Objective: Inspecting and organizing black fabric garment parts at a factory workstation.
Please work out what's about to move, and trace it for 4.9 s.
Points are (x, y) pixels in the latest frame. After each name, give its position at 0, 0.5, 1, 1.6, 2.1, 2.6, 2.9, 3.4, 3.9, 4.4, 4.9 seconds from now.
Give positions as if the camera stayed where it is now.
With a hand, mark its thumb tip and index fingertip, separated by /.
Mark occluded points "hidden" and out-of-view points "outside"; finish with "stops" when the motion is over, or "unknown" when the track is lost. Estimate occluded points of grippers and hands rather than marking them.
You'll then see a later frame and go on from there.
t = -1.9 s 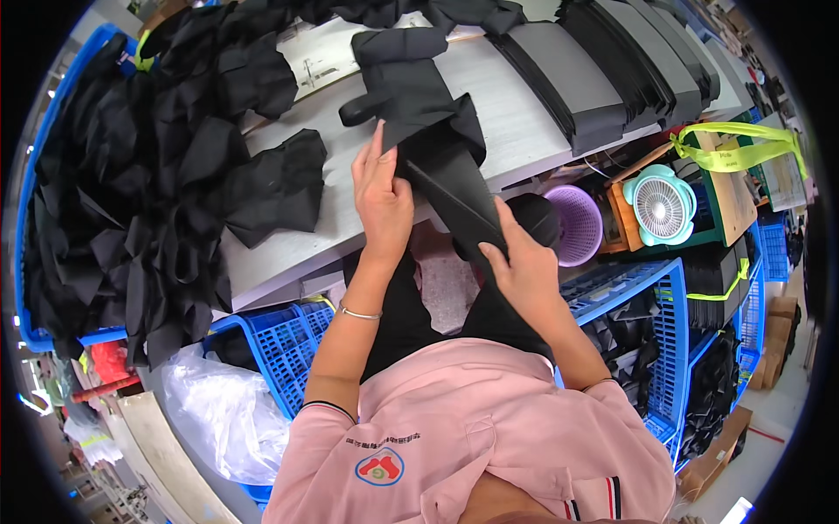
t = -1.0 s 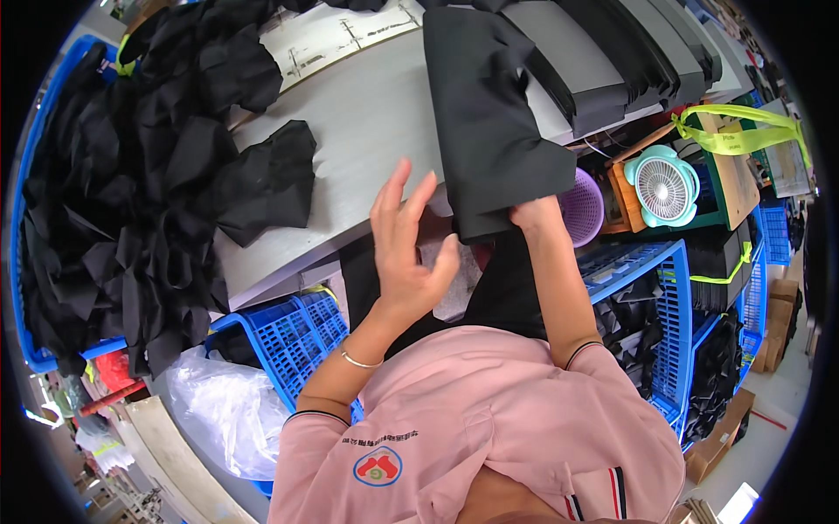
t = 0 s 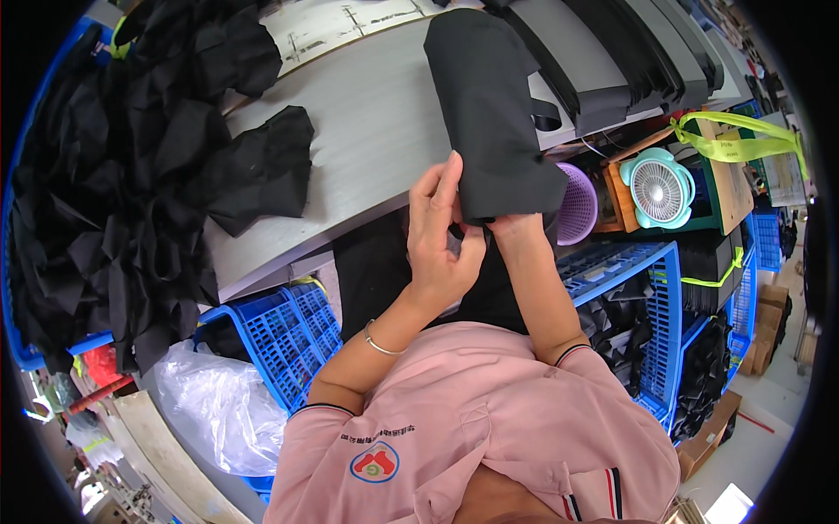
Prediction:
black fabric sleeve with loop: (490, 115) (457, 121) (448, 117) (448, 132) (434, 187) (439, 237) (442, 228) (465, 215) (600, 337) hidden hidden
black fabric sleeve with loop: (261, 170) (261, 170) (261, 170) (261, 170) (261, 170) (261, 170) (261, 170) (261, 170) (261, 170) (261, 170) (351, 163)
gray and black stiff panel: (480, 220) hidden hidden hidden (432, 130) (432, 190) (429, 170) (459, 159) hidden hidden hidden
left hand: (466, 218)/(455, 158) (396, 200)/(396, 175) (457, 218)/(466, 220) (411, 246)/(408, 230) (401, 222)/(403, 204) (407, 240)/(415, 224) (405, 230)/(403, 212) (436, 220)/(441, 201) (448, 231)/(451, 215) (298, 190)/(257, 178) (379, 214)/(320, 182)
right hand: (511, 140)/(485, 127) (459, 196)/(449, 177) (418, 210)/(412, 178) (422, 215)/(422, 197) (476, 295)/(465, 286) (480, 232)/(471, 216) (478, 220)/(479, 195) (506, 220)/(523, 202) (620, 344)/(624, 346) (585, 263)/(592, 249) (405, 187)/(401, 166)

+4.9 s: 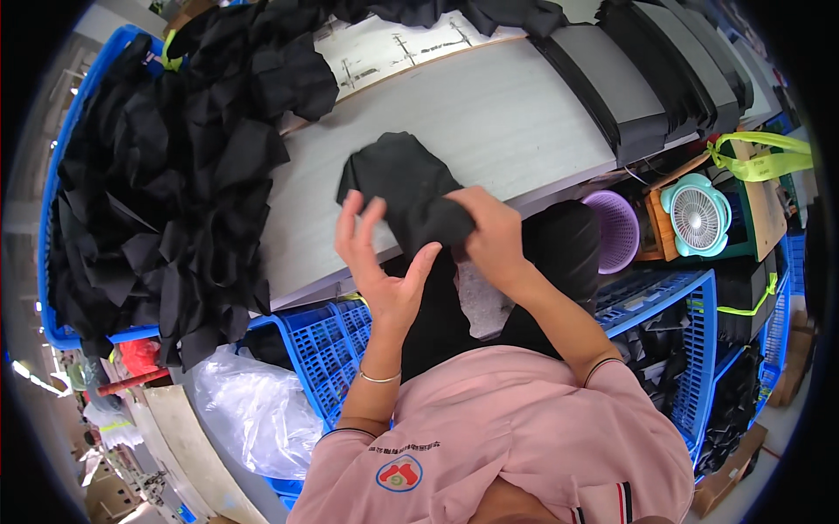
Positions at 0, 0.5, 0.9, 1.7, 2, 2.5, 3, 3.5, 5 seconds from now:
black fabric sleeve with loop: (406, 190) (472, 160) (493, 165) (517, 207) (522, 213) (541, 239) (548, 183) (433, 208) (461, 274)
left hand: (433, 240)/(379, 207) (465, 195)/(471, 174) (508, 240)/(515, 220) (541, 281)/(543, 284) (533, 291)/(536, 253) (501, 192)/(496, 189) (526, 242)/(525, 236) (359, 115)/(372, 123) (431, 269)/(447, 257)
right hand: (457, 215)/(453, 195) (536, 226)/(543, 224) (510, 212)/(498, 201) (493, 211)/(488, 190) (478, 206)/(474, 179) (503, 232)/(503, 195) (511, 175)/(510, 145) (500, 306)/(486, 279) (513, 235)/(516, 217)

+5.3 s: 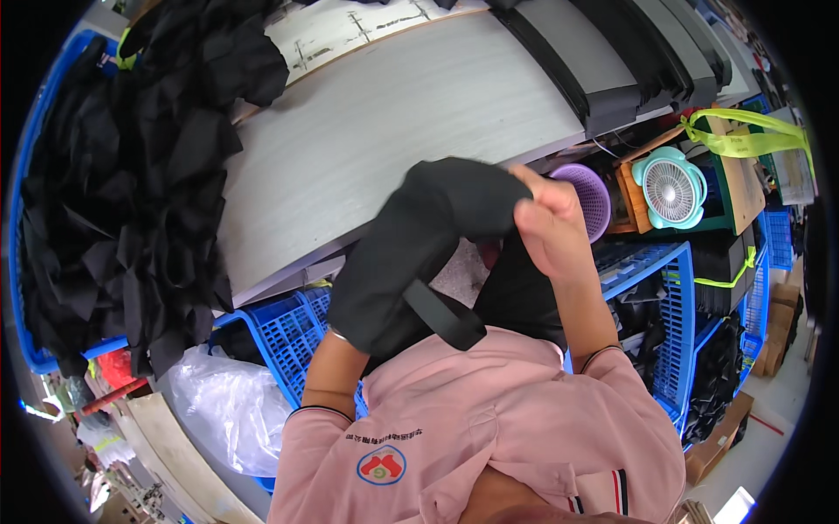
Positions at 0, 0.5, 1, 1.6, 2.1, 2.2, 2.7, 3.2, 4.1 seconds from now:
black fabric sleeve with loop: (413, 242) (414, 227) (423, 200) (398, 205) (399, 136) (400, 139) (429, 146) (441, 126) (432, 96)
left hand: (381, 246)/(397, 236) (394, 235)/(410, 229) (370, 236)/(386, 233) (325, 235)/(335, 236) (382, 201)/(395, 195) (384, 215)/(392, 209) (376, 174)/(394, 154) (399, 150)/(409, 128) (391, 159)/(347, 132)
right hand: (514, 212)/(502, 218) (471, 199)/(461, 167) (527, 149)/(520, 150) (483, 257)/(480, 244) (508, 49)/(502, 38) (527, 65)/(527, 52) (439, 179)/(430, 155) (489, 147)/(470, 119) (501, 135)/(505, 104)

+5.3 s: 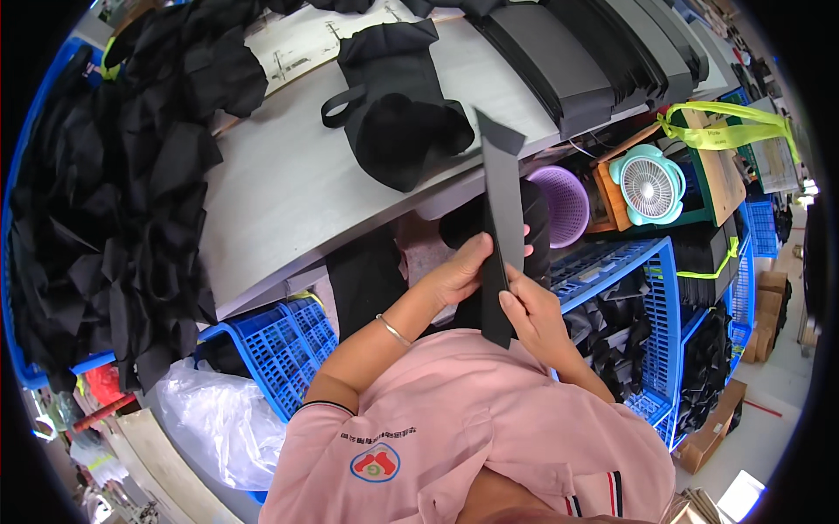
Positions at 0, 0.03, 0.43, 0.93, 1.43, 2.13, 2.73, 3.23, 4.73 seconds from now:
black fabric sleeve with loop: (397, 105) (397, 105) (397, 105) (396, 96) (433, 105) (472, 125) (476, 110) (461, 124) (422, 126)
gray and black stiff panel: (501, 223) (498, 224) (480, 211) (457, 201) (469, 208) (473, 236) (491, 215) (480, 219) hidden
left hand: (488, 228)/(521, 225) (490, 230)/(522, 223) (501, 241)/(509, 218) (370, 173)/(376, 133) (418, 196)/(436, 177) (456, 238)/(418, 177) (439, 207)/(452, 161) (452, 206)/(454, 163) (453, 231)/(462, 235)
right hand: (502, 290)/(504, 290) (504, 295)/(507, 298) (507, 267)/(516, 236) (496, 239)/(489, 208) (498, 252)/(496, 206) (492, 169)/(481, 152) (507, 154)/(485, 141) (496, 153)/(475, 149) (419, 209)/(404, 174)

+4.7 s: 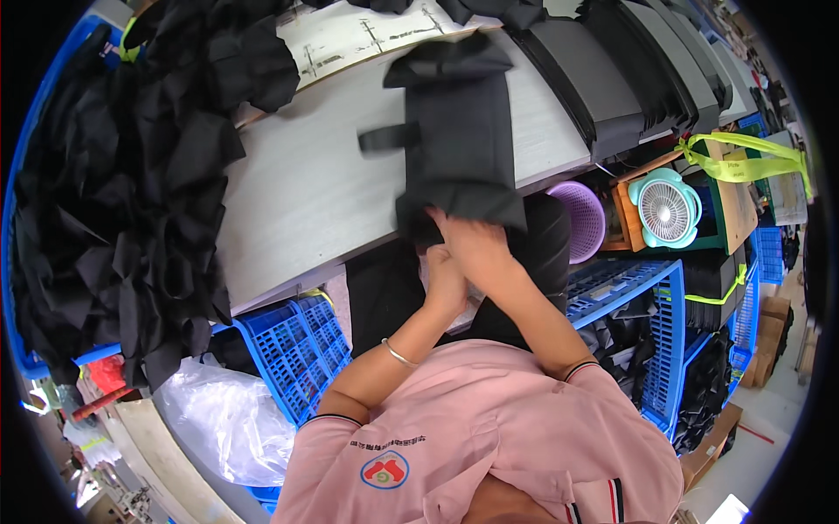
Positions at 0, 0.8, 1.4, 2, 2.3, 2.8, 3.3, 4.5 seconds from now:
black fabric sleeve with loop: (456, 138) (454, 210) (477, 247) (526, 276) (603, 353) hidden hidden hidden
black fabric sleeve with loop: (257, 72) (257, 72) (257, 72) (257, 72) (257, 72) (257, 72) (346, 99) (490, 163)
gray and black stiff panel: hidden (444, 153) (468, 189) (557, 219) hidden hidden hidden hidden
left hand: (479, 246)/(488, 251) (436, 236)/(448, 227) (431, 247)/(440, 243) (485, 264)/(490, 254) (479, 268)/(482, 258) (329, 130)/(323, 115) (356, 160)/(357, 148) (521, 262)/(531, 244)
right hand: (448, 222)/(435, 185) (482, 308)/(478, 304) (512, 246)/(505, 233) (566, 272)/(568, 265) (622, 360)/(624, 357) (600, 306)/(611, 297) (486, 231)/(479, 211) (493, 180)/(489, 167)

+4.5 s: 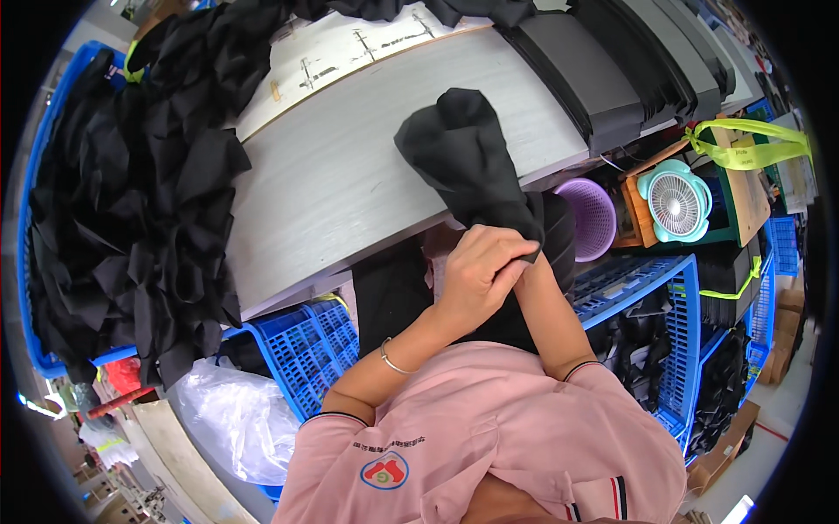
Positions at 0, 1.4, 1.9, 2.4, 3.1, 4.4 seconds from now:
black fabric sleeve with loop: (472, 164) (491, 173) (413, 205) (476, 271) (394, 271) (411, 245)
left hand: (518, 261)/(525, 243) (458, 207)/(464, 208) (359, 135)/(368, 141) (445, 226)/(467, 221) (408, 176)/(410, 161) (405, 236)/(416, 214)
right hand: (487, 180)/(483, 167) (475, 170)/(462, 157) (508, 262)/(492, 250) (474, 192)/(464, 204) (487, 228)/(479, 226) (497, 200)/(497, 222)

